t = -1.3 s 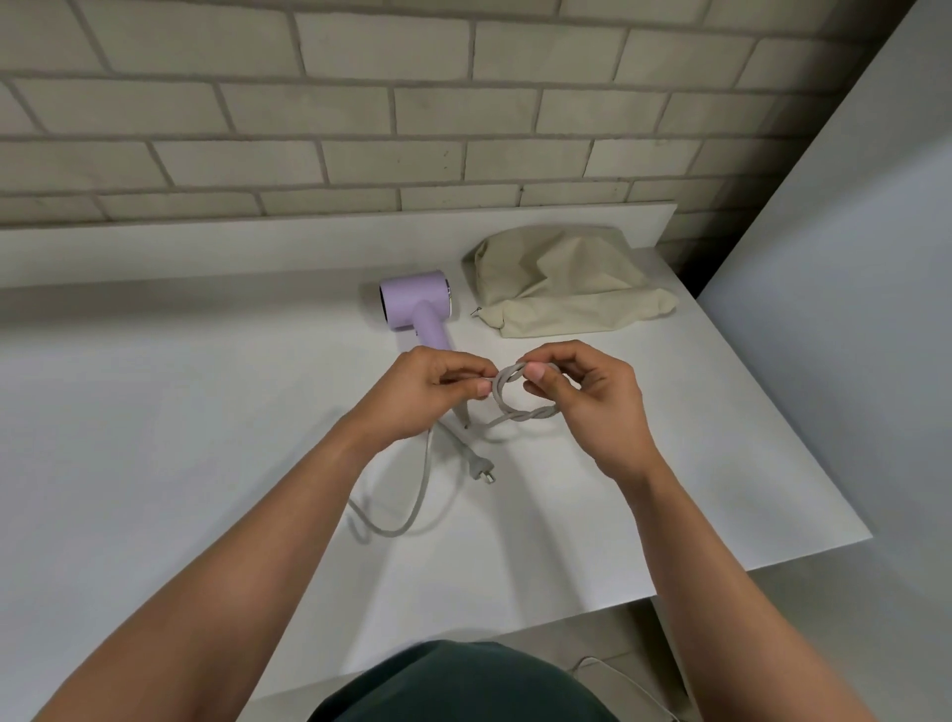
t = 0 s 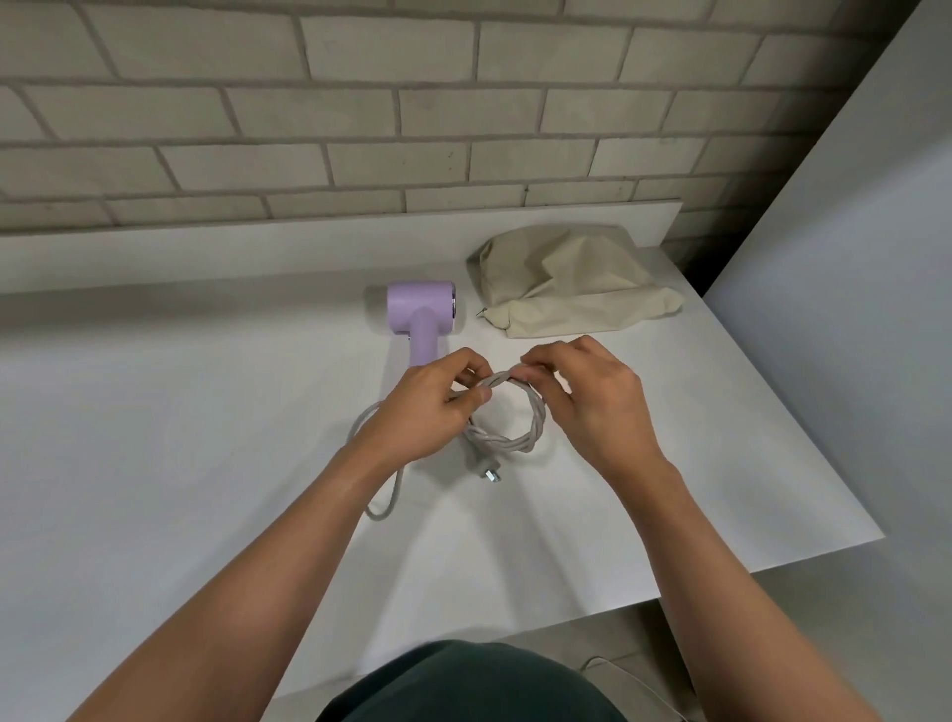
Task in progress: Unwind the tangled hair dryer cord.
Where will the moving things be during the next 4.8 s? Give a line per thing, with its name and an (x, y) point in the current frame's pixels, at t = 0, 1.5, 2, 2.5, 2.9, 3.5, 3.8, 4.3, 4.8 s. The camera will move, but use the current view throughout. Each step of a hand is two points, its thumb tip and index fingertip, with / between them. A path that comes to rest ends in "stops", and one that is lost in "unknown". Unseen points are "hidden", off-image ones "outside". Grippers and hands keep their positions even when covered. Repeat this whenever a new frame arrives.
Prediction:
left hand: (487, 386)/(491, 384) (469, 373)/(472, 386) (472, 371)/(472, 389) (455, 376)/(460, 387) (464, 375)/(471, 386) (470, 398)/(475, 400) (473, 390)/(477, 393) (467, 406)/(473, 399) (467, 394)/(472, 399)
right hand: (522, 361)/(528, 363) (541, 348)/(519, 320) (512, 372)/(517, 372) (558, 332)/(540, 300) (495, 368)/(501, 366) (578, 351)/(564, 340) (510, 395)/(501, 380) (530, 347)/(526, 351) (525, 394)/(498, 357)

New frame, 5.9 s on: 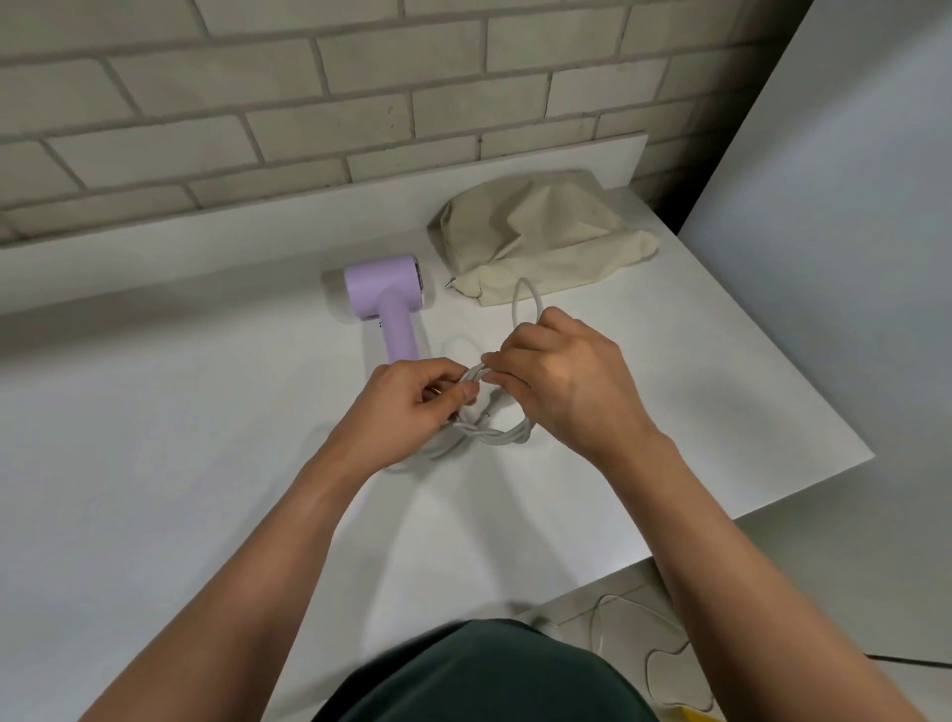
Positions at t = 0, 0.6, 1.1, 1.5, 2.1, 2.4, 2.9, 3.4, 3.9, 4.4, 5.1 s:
purple hair dryer with grey cord: (469, 381) (471, 365) (462, 377) (463, 381) (461, 365) (462, 370) (464, 351) (466, 362) (453, 368) (458, 382) (436, 403)
left hand: (470, 385)/(479, 390) (465, 375)/(475, 376) (461, 378)/(471, 385) (465, 382)/(478, 395) (455, 375)/(462, 388) (460, 377)/(469, 388) (464, 358)/(475, 367) (464, 368)/(478, 354) (445, 379)/(445, 352) (437, 372)/(442, 356) (437, 420)/(470, 414)
right hand: (495, 363)/(498, 369) (574, 278)/(579, 278) (502, 378)/(484, 364) (496, 365)/(491, 371) (540, 318)/(537, 295) (494, 359)/(486, 355) (528, 315)/(517, 314) (513, 338)/(503, 343) (581, 370)/(577, 369) (527, 470)/(524, 467) (475, 420)/(446, 392)

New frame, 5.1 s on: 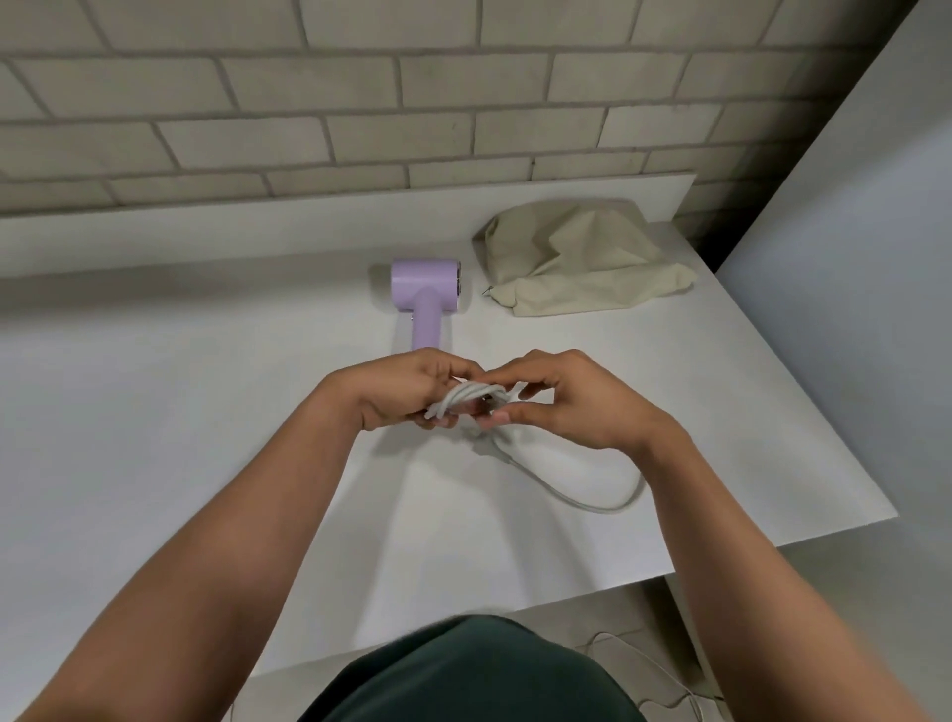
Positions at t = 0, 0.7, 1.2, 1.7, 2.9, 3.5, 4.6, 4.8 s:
purple hair dryer with grey cord: (464, 393) (474, 387) (478, 389) (487, 388) (481, 385) (493, 378) stops
left hand: (462, 411)/(494, 409) (475, 371)/(480, 388) (458, 360)/(487, 338) (508, 344)/(493, 360) (466, 301)/(450, 323) (520, 342)/(510, 343) (500, 358)/(515, 338) (506, 328)/(480, 348)
right hand: (498, 413)/(475, 383) (502, 395)/(508, 388) (512, 399)/(508, 397) (520, 387)/(512, 384) (526, 378)/(520, 366) (530, 368)/(517, 357) (524, 371)/(516, 353) (532, 365)/(526, 347)

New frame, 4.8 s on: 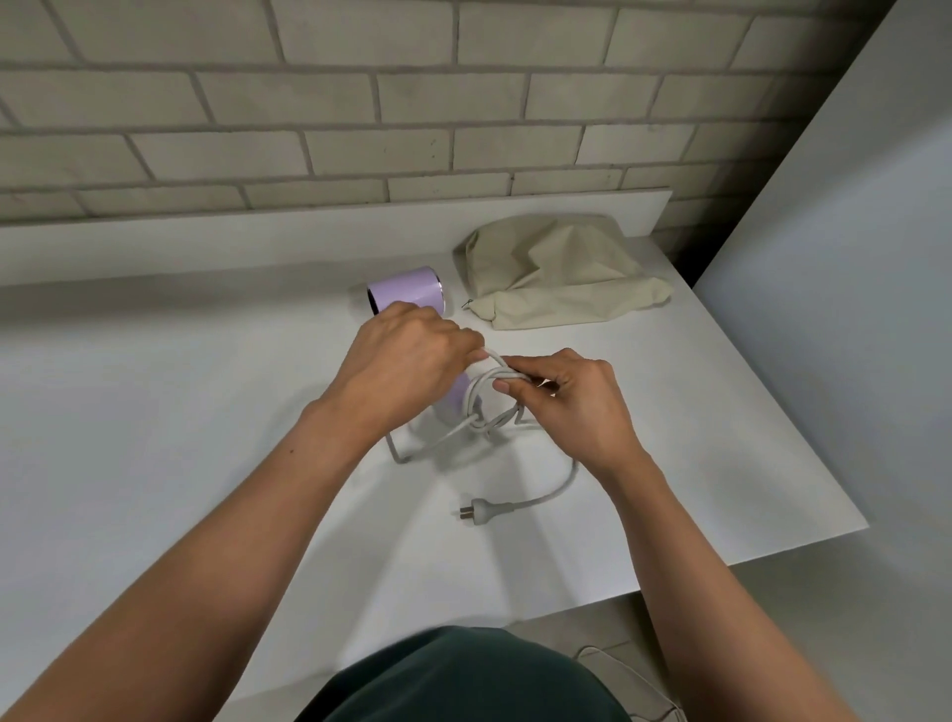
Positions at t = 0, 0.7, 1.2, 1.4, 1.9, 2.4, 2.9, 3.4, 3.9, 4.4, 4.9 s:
left hand: (477, 343)/(452, 363) (455, 340)/(475, 306) (455, 309)/(450, 321) (423, 296)/(427, 295) (477, 370)/(492, 347) (424, 295)/(424, 301) (484, 360)/(496, 347) (415, 306)/(437, 286) (487, 360)/(485, 360) (411, 346)/(418, 345) (412, 418)/(427, 413)
right hand: (504, 379)/(498, 361) (496, 368)/(489, 349) (498, 373)/(497, 352) (498, 382)/(496, 366) (500, 383)/(492, 374) (506, 373)/(502, 357) (502, 375)/(491, 359) (507, 380)/(499, 368) (504, 385)/(490, 373) (507, 394)/(495, 384) (500, 397)/(495, 384)

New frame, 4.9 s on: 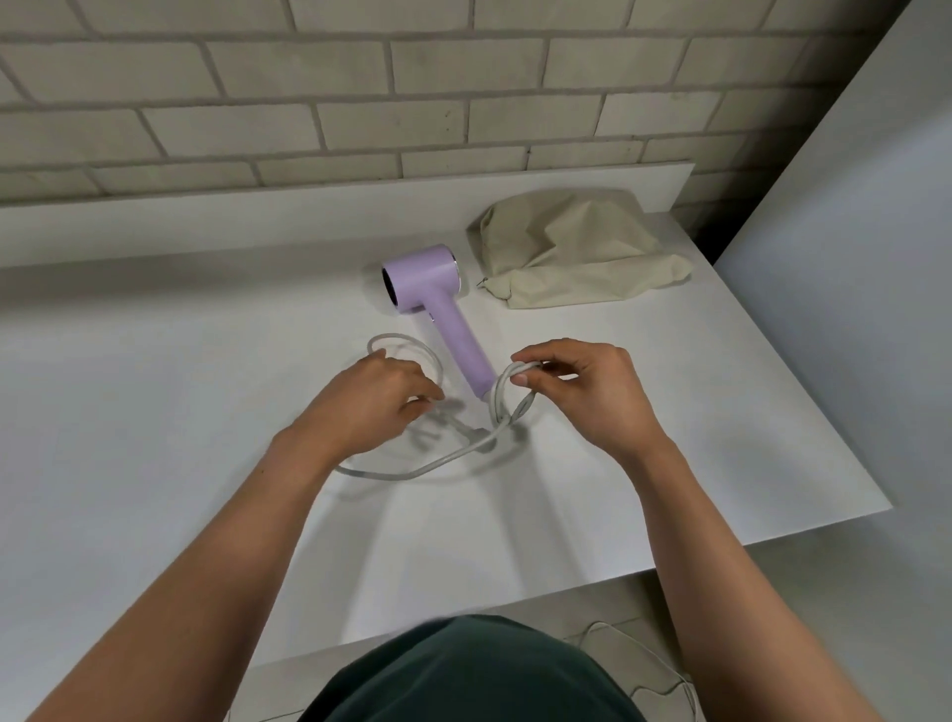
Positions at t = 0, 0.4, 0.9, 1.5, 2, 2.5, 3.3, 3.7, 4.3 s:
purple hair dryer with grey cord: (473, 375) (464, 370) (446, 363) (442, 371) (459, 375) (471, 382) (478, 372) (472, 377) (465, 383)
left hand: (430, 396)/(444, 391) (477, 502)/(506, 425) (461, 405)/(463, 408) (463, 357)/(449, 348) (472, 342)/(464, 363) (488, 361)/(483, 356) (487, 375)/(491, 362) (481, 393)/(486, 374) (481, 384)/(490, 375)
right hand: (520, 375)/(515, 362) (503, 383)/(490, 371) (504, 367)/(498, 353) (487, 399)/(504, 362) (510, 391)/(520, 362) (506, 372)/(504, 369) (522, 362)/(517, 323) (527, 337)/(524, 339) (492, 370)/(479, 353)

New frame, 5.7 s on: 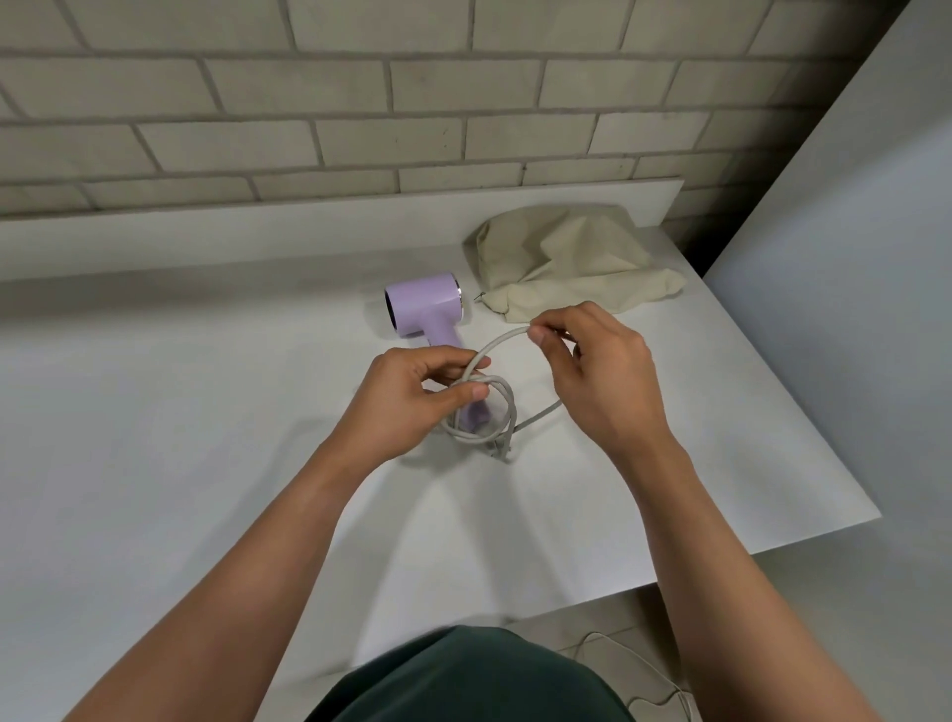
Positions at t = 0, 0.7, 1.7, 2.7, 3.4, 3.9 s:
purple hair dryer with grey cord: (474, 390) (472, 391) (469, 399) (456, 397) (462, 399) (469, 398)
left hand: (482, 389)/(488, 366) (478, 385)/(488, 360) (470, 393)/(478, 354) (453, 404)/(459, 383) (463, 385)/(470, 373) (461, 396)/(468, 383)
right hand: (541, 325)/(535, 326) (544, 319)/(538, 318) (560, 316)/(552, 309) (525, 319)/(523, 318) (474, 393)/(461, 353) (482, 380)/(480, 376)

